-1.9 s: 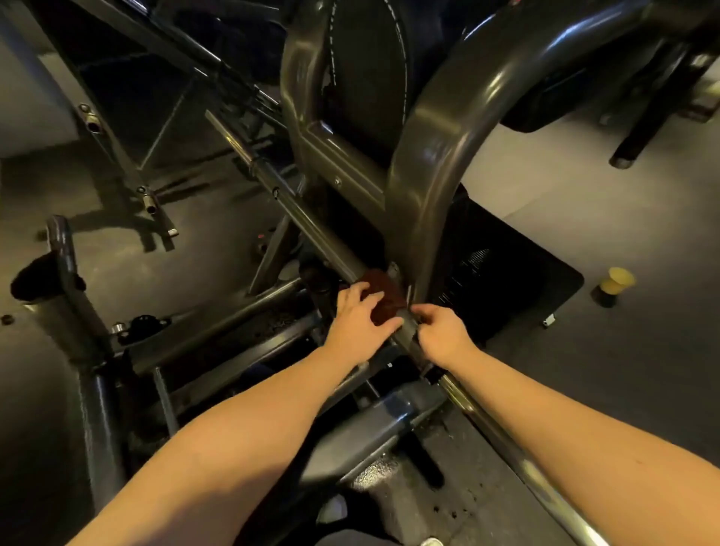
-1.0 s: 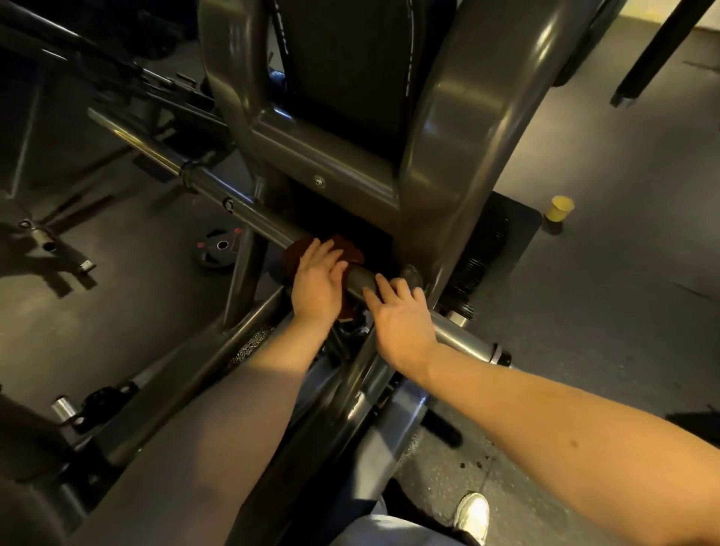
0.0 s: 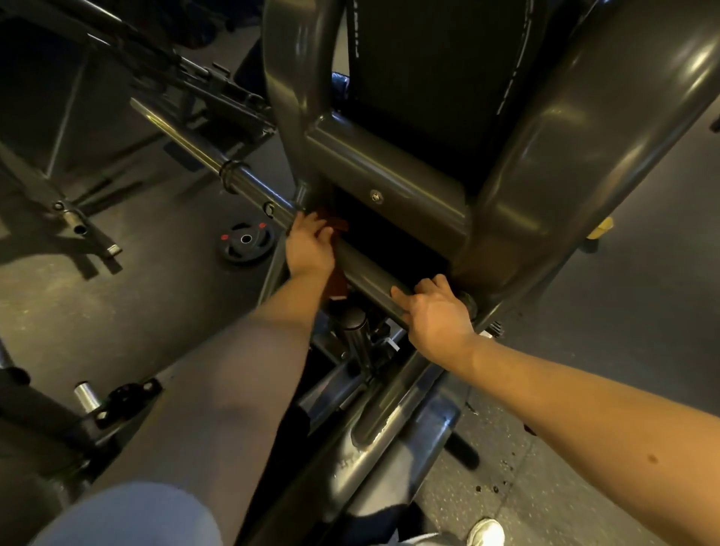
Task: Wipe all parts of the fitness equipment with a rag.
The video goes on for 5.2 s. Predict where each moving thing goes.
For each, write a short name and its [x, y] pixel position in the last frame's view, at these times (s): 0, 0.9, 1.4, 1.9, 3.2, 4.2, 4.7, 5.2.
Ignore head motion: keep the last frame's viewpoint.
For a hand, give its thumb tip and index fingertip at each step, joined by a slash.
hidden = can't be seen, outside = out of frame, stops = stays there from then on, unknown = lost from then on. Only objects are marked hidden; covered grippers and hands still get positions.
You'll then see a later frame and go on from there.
reddish-brown rag: [334, 253] [397, 294] [443, 322] [451, 190] [407, 171] [410, 243] [437, 246] [352, 199]
left hand: [323, 230]/[322, 224] [393, 297]/[393, 282] [433, 331]/[437, 317] [451, 218]/[451, 195] [402, 165]/[397, 149] [377, 202]/[374, 209] [404, 213]/[405, 220] [328, 139]/[321, 145]
right hand: [406, 315]/[393, 278] [434, 338]/[416, 318] [476, 362]/[454, 338] [532, 266]/[508, 214] [530, 226]/[577, 136] [525, 199]/[577, 129] [527, 203]/[572, 131] [526, 201]/[570, 131]

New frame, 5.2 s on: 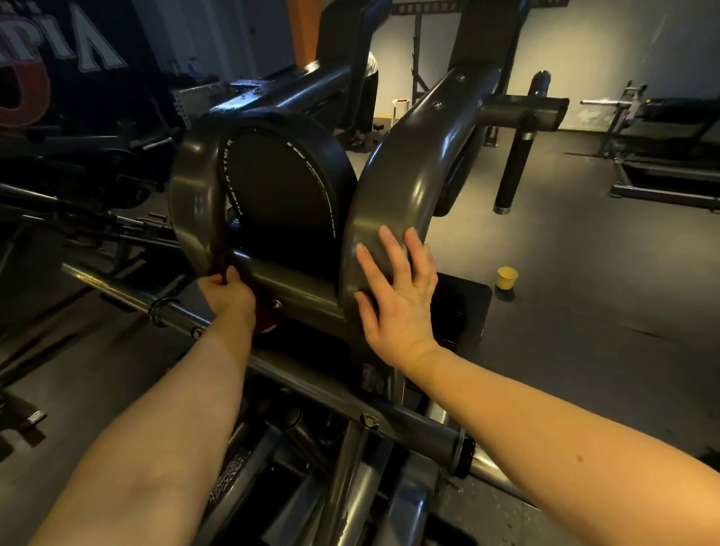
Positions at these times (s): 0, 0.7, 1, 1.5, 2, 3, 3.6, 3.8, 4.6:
reddish-brown rag: [260, 311] [380, 250] [383, 371] [424, 443] [463, 533] [399, 417] [376, 455] [382, 520] [372, 508]
left hand: [231, 272]/[226, 276] [385, 260]/[386, 255] [379, 367]/[377, 372] [423, 427]/[409, 432] [417, 514]/[407, 520] [371, 447]/[355, 419] [375, 471]/[359, 447] [370, 517]/[352, 501] [363, 499]/[352, 494]
right hand: [363, 290]/[367, 245] [431, 297]/[415, 245] [438, 347]/[424, 304] [432, 477]/[418, 439] [456, 490]/[461, 496] [428, 439]/[409, 431] [389, 449]/[378, 447] [379, 478]/[374, 474] [377, 485]/[370, 472]

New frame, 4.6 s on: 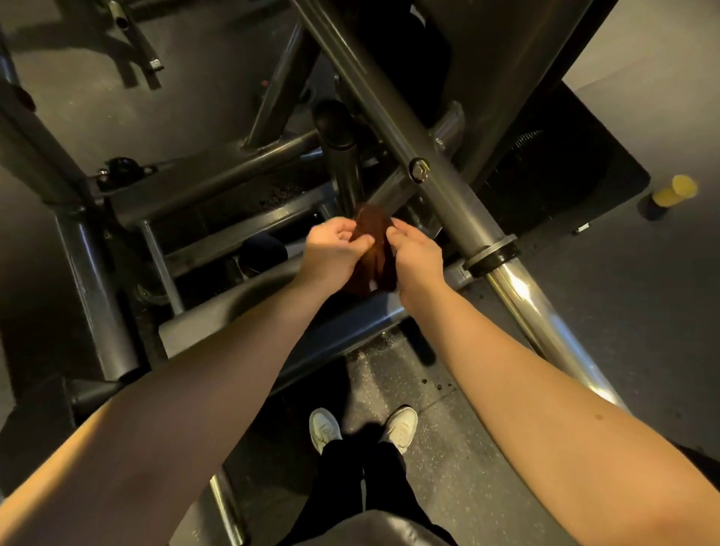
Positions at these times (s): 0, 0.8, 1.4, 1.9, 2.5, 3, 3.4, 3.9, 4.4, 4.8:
reddish-brown rag: [374, 250] [349, 233] [354, 228] [337, 256] [326, 275] [366, 278] [423, 207] [414, 198] [361, 252] [359, 254]
left hand: [370, 237]/[363, 229] [348, 245]/[340, 235] [361, 244]/[347, 223] [346, 259]/[330, 240] [329, 270]/[320, 271] [362, 262]/[365, 272] [361, 236]/[348, 214] [353, 237]/[343, 211] [338, 256]/[333, 237] [335, 254]/[323, 236]
right hand: [389, 235]/[390, 225] [397, 207]/[405, 199] [393, 218]/[395, 213] [384, 225]/[390, 215] [369, 259]/[369, 247] [371, 271]/[362, 261] [421, 202]/[430, 197] [414, 195]/[423, 195] [369, 238]/[372, 237] [362, 247]/[367, 249]

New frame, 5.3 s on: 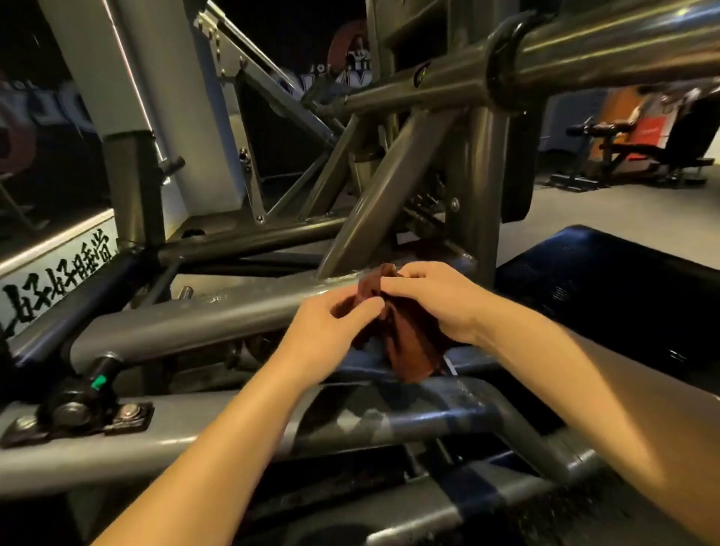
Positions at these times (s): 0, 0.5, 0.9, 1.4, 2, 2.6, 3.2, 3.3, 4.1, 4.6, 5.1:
reddish-brown rag: [401, 323] [378, 421] [354, 430] [351, 423] [358, 417] [361, 421] [358, 422] [355, 418] [348, 410] [346, 396] [355, 422]
left hand: [379, 298]/[389, 293] [347, 400]/[350, 415] [324, 393]/[346, 388] [316, 382]/[337, 378] [344, 399]/[349, 397] [292, 365]/[304, 370] [270, 369]/[276, 391] [273, 371]/[265, 386] [270, 357]/[280, 365] [295, 367]/[289, 377] [332, 363]/[315, 408]
right hand: [379, 283]/[386, 297] [374, 401]/[375, 389] [380, 418]/[395, 398] [390, 405]/[384, 394] [381, 378]/[357, 360] [415, 368]/[401, 338] [407, 350]/[414, 348] [413, 357]/[408, 335] [417, 371]/[402, 340] [408, 336]/[402, 339] [366, 363]/[357, 365]

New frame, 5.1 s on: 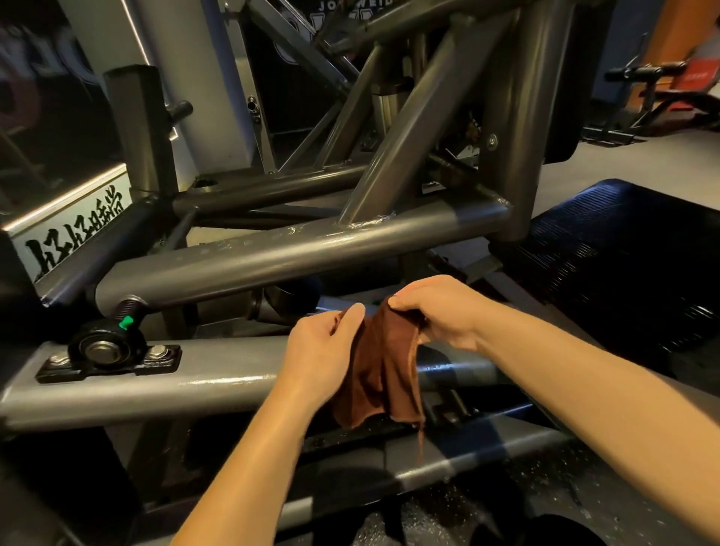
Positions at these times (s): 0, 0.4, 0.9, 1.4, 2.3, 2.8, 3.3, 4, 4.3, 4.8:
reddish-brown rag: [382, 364] [374, 369] [373, 380] [381, 366] [430, 334] [486, 222] [450, 213] [420, 222] [451, 219] [404, 229]
left hand: [358, 305]/[343, 348] [405, 341]/[394, 322] [387, 334]/[390, 315] [376, 320]/[389, 313] [418, 327]/[398, 297] [395, 232]/[364, 198] [391, 233]/[349, 204] [340, 239]/[315, 214] [331, 245]/[316, 217] [324, 248]/[318, 216]
right hand: [393, 307]/[384, 308] [395, 284]/[370, 325] [390, 314]/[367, 322] [417, 334]/[406, 309] [438, 295]/[435, 301] [493, 174]/[486, 177] [453, 201]/[444, 190] [399, 238]/[404, 207] [456, 223]/[465, 194] [397, 260]/[403, 216]

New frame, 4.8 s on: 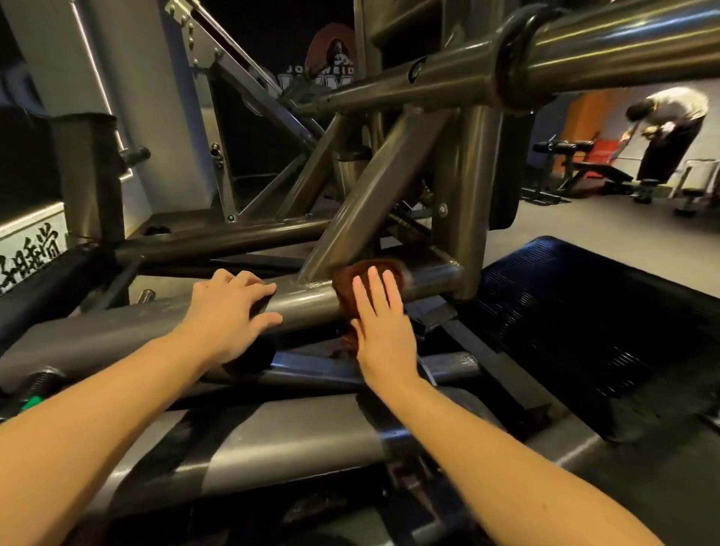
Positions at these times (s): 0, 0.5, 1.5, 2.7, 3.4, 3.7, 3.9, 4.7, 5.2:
reddish-brown rag: [362, 289] [391, 289] [282, 304] [259, 312] [207, 329] [178, 339] [100, 347] [47, 363] [35, 368]
left hand: [279, 309]/[275, 275] [278, 307]/[276, 272] [164, 334]/[162, 299] [116, 341]/[82, 321] [92, 354]/[64, 343] [64, 376]/[25, 389] [32, 399]/[8, 392] [24, 408]/outside [24, 406]/outside
right hand: [356, 320]/[361, 276] [402, 309]/[398, 264] [302, 333]/[279, 289] [247, 307]/[241, 296] [223, 342]/[184, 299] [173, 341]/[151, 300] [88, 345]/[78, 313] [65, 351]/[9, 358] [62, 349]/[7, 360]

